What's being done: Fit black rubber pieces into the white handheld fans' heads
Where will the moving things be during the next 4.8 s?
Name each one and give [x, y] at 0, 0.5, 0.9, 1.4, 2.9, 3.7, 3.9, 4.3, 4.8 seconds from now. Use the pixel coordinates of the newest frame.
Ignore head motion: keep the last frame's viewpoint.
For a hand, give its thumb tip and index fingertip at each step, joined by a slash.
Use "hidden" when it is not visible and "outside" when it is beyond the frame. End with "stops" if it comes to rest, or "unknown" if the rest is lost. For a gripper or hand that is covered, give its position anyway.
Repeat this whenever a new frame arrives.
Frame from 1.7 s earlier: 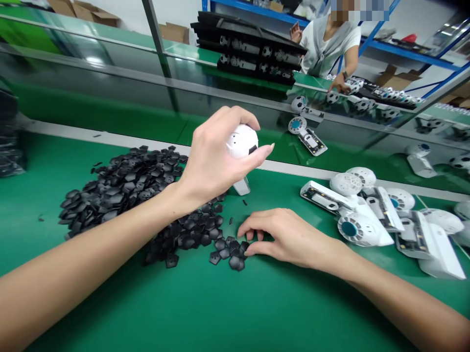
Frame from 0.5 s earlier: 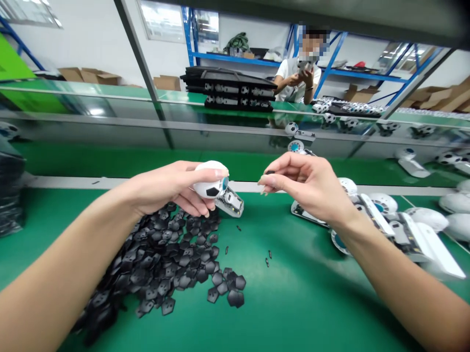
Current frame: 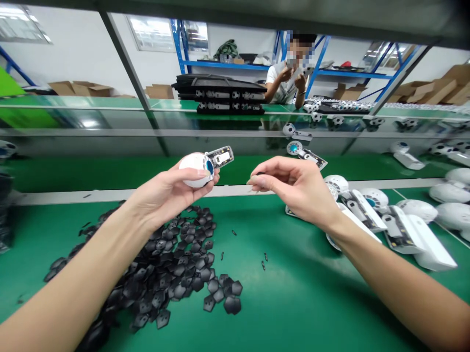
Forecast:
white handheld fan: [206, 166] [225, 183] [222, 184] [221, 181] [209, 174] [207, 176] [207, 177] [220, 185] [221, 174]
black pentagonal rubber piece: [256, 175] [238, 191] [232, 198] hidden [218, 185] [216, 189] [216, 190] [228, 205] hidden
black pentagonal rubber piece: hidden hidden hidden hidden [239, 273] [243, 201] [242, 200] [241, 193] [237, 196]
left hand: [210, 172]/[206, 153] [223, 171]/[230, 172] [228, 174]/[230, 177] [239, 186]/[233, 182] [215, 162]/[218, 162] [215, 166]/[214, 169] [217, 167]/[215, 170] [227, 175]/[227, 183] [227, 181]/[231, 183]
right hand: [248, 177]/[250, 180] [232, 195]/[241, 193] [230, 196]/[238, 201] [220, 219]/[246, 196] [232, 284]/[226, 268] [236, 208]/[227, 200] [237, 203]/[238, 206] [236, 192]/[243, 193] [228, 200]/[240, 198]

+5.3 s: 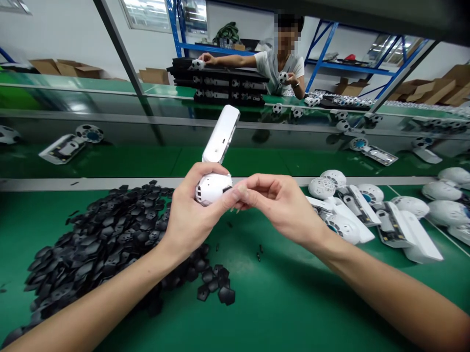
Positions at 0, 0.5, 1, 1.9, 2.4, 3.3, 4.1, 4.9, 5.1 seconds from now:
white handheld fan: [217, 163] [204, 150] [195, 151] [192, 154] [218, 159] [248, 170] [245, 169] [239, 152] [239, 152]
black pentagonal rubber piece: [227, 189] [215, 184] [204, 181] [201, 182] hidden hidden hidden hidden hidden
left hand: [247, 187]/[227, 180] [228, 170]/[212, 164] [219, 161]/[201, 154] [211, 155]/[198, 153] [220, 159]/[210, 138] [233, 191]/[225, 163] [237, 169]/[231, 161] [157, 129]/[136, 125] [141, 135]/[108, 123]
right hand: [231, 190]/[229, 199] [231, 267]/[230, 271] [232, 266]/[233, 273] [250, 256]/[246, 269] [240, 205]/[239, 213] [217, 211]/[234, 209] [214, 205]/[232, 196] [247, 204]/[249, 210] [261, 190]/[261, 195]

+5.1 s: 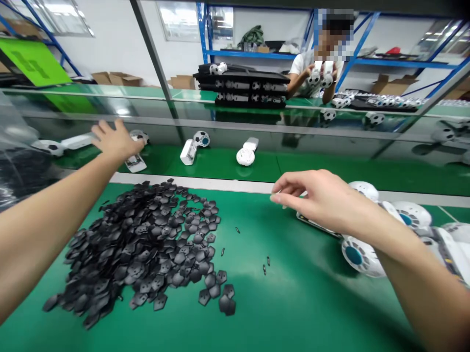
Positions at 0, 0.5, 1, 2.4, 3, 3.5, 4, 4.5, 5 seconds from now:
white handheld fan: [132, 158] [153, 131] [220, 161] [248, 188] [231, 193] [214, 178] [220, 183] [222, 191] [238, 217]
black pentagonal rubber piece: hidden hidden hidden [260, 179] [231, 170] [214, 165] [225, 173] [230, 182] [235, 191]
black pentagonal rubber piece: hidden hidden hidden hidden hidden [236, 286] [237, 287] [249, 212] [247, 204]
left hand: [163, 136]/[138, 125] [164, 129]/[141, 118] [245, 165]/[228, 137] [252, 163]/[246, 159] [248, 180]/[229, 163] [235, 166]/[216, 153] [242, 174]/[224, 159] [243, 176]/[228, 173] [249, 180]/[242, 190]
right hand: [272, 199]/[272, 203] [240, 254]/[237, 255] [231, 278]/[235, 287] [252, 181]/[263, 184] [255, 188]/[245, 191] [238, 297]/[238, 295] [237, 295]/[238, 297] [242, 216]/[240, 210] [238, 215]/[249, 205]

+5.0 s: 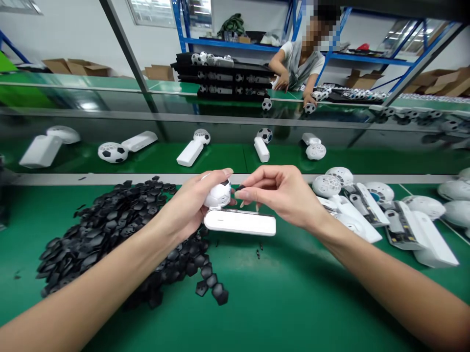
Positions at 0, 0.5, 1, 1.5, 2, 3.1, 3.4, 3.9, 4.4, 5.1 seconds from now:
white handheld fan: [230, 207] [219, 215] [229, 221] [228, 226] [224, 230] [234, 175] [221, 173] [206, 182] [210, 155] [223, 167]
black pentagonal rubber piece: [225, 182] [205, 176] [220, 181] [226, 185] hidden hidden hidden hidden hidden hidden
black pentagonal rubber piece: [238, 193] [225, 204] [223, 201] [226, 204] hidden hidden hidden hidden hidden hidden
black pentagonal rubber piece: hidden hidden hidden hidden hidden [218, 290] [216, 291] [235, 214] [236, 198] [248, 180]
left hand: [239, 170]/[232, 181] [215, 161]/[209, 172] [230, 163]/[218, 182] [237, 169]/[226, 183] [244, 174]/[231, 183] [263, 178]/[249, 165] [245, 177]/[223, 178] [216, 199]/[218, 181] [223, 183]/[217, 145] [233, 165]/[231, 159]
right hand: [230, 203]/[240, 193] [214, 211]/[225, 208] [221, 202]/[224, 205] [214, 207]/[236, 210] [216, 213]/[245, 204] [216, 299]/[227, 287] [219, 297]/[225, 296] [225, 220]/[229, 222] [243, 200]/[233, 213] [242, 186]/[244, 183]

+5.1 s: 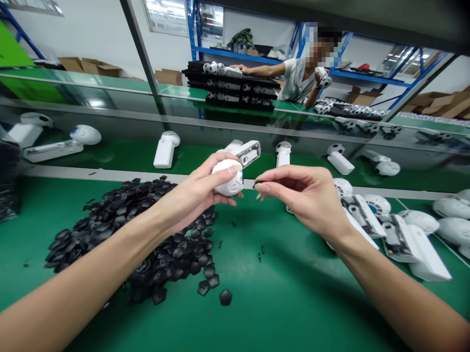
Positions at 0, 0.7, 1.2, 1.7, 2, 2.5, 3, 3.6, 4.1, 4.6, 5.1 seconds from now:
white handheld fan: [235, 170] [239, 180] [229, 167] [212, 156] [214, 150] [225, 159] [239, 163] [239, 161] [233, 161] [214, 147] [213, 148]
black pentagonal rubber piece: [258, 184] [244, 191] [226, 174] [210, 159] [217, 169] [230, 186] hidden hidden hidden hidden hidden
black pentagonal rubber piece: [225, 297] [225, 297] [225, 297] [227, 305] [223, 269] [249, 207] [262, 187] [253, 189] [239, 191] [222, 177] [207, 164]
left hand: [246, 169]/[242, 163] [268, 196]/[244, 171] [250, 175]/[232, 160] [232, 158]/[218, 150] [231, 156]/[215, 143] [228, 162]/[226, 163] [240, 176]/[244, 174] [243, 179]/[246, 177] [251, 186]/[237, 180] [235, 161]/[223, 153] [210, 142]/[214, 151]
right hand: [253, 188]/[255, 186] [251, 194]/[246, 195] [251, 217]/[246, 219] [228, 305]/[232, 304] [217, 281]/[214, 281] [243, 211]/[243, 209] [253, 186]/[259, 188] [249, 191]/[252, 191] [244, 191]/[240, 197] [212, 284]/[211, 282] [205, 290]/[216, 304]

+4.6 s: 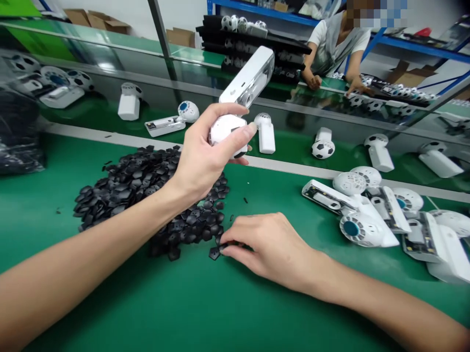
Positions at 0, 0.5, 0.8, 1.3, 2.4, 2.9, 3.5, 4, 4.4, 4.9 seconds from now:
white handheld fan: [238, 108] [237, 108] [249, 93] [290, 127] [294, 168] [317, 143] stops
white handheld fan: [175, 118] [175, 118] [175, 118] [175, 118] [175, 118] [175, 118] [241, 104] [224, 125] [246, 135] [275, 146]
black pentagonal rubber piece: [249, 141] [226, 125] hidden hidden hidden hidden hidden hidden hidden hidden
black pentagonal rubber piece: hidden hidden hidden hidden hidden hidden [224, 236] [234, 237] [252, 189] [275, 149]
left hand: [262, 125]/[246, 117] [234, 99]/[237, 113] [257, 122]/[231, 90] [270, 144]/[255, 117] [286, 179]/[281, 149] [272, 124]/[268, 115] [252, 115]/[247, 105] [261, 117]/[249, 119] [268, 125]/[251, 125] [276, 123]/[268, 121]
right hand: [222, 250]/[221, 249] [215, 255]/[225, 267] [219, 234]/[220, 246] [262, 154]/[262, 170] [251, 183]/[250, 175] [256, 162]/[258, 151] [225, 237]/[227, 231] [242, 245]/[234, 254] [255, 188]/[251, 198] [274, 146]/[275, 146]

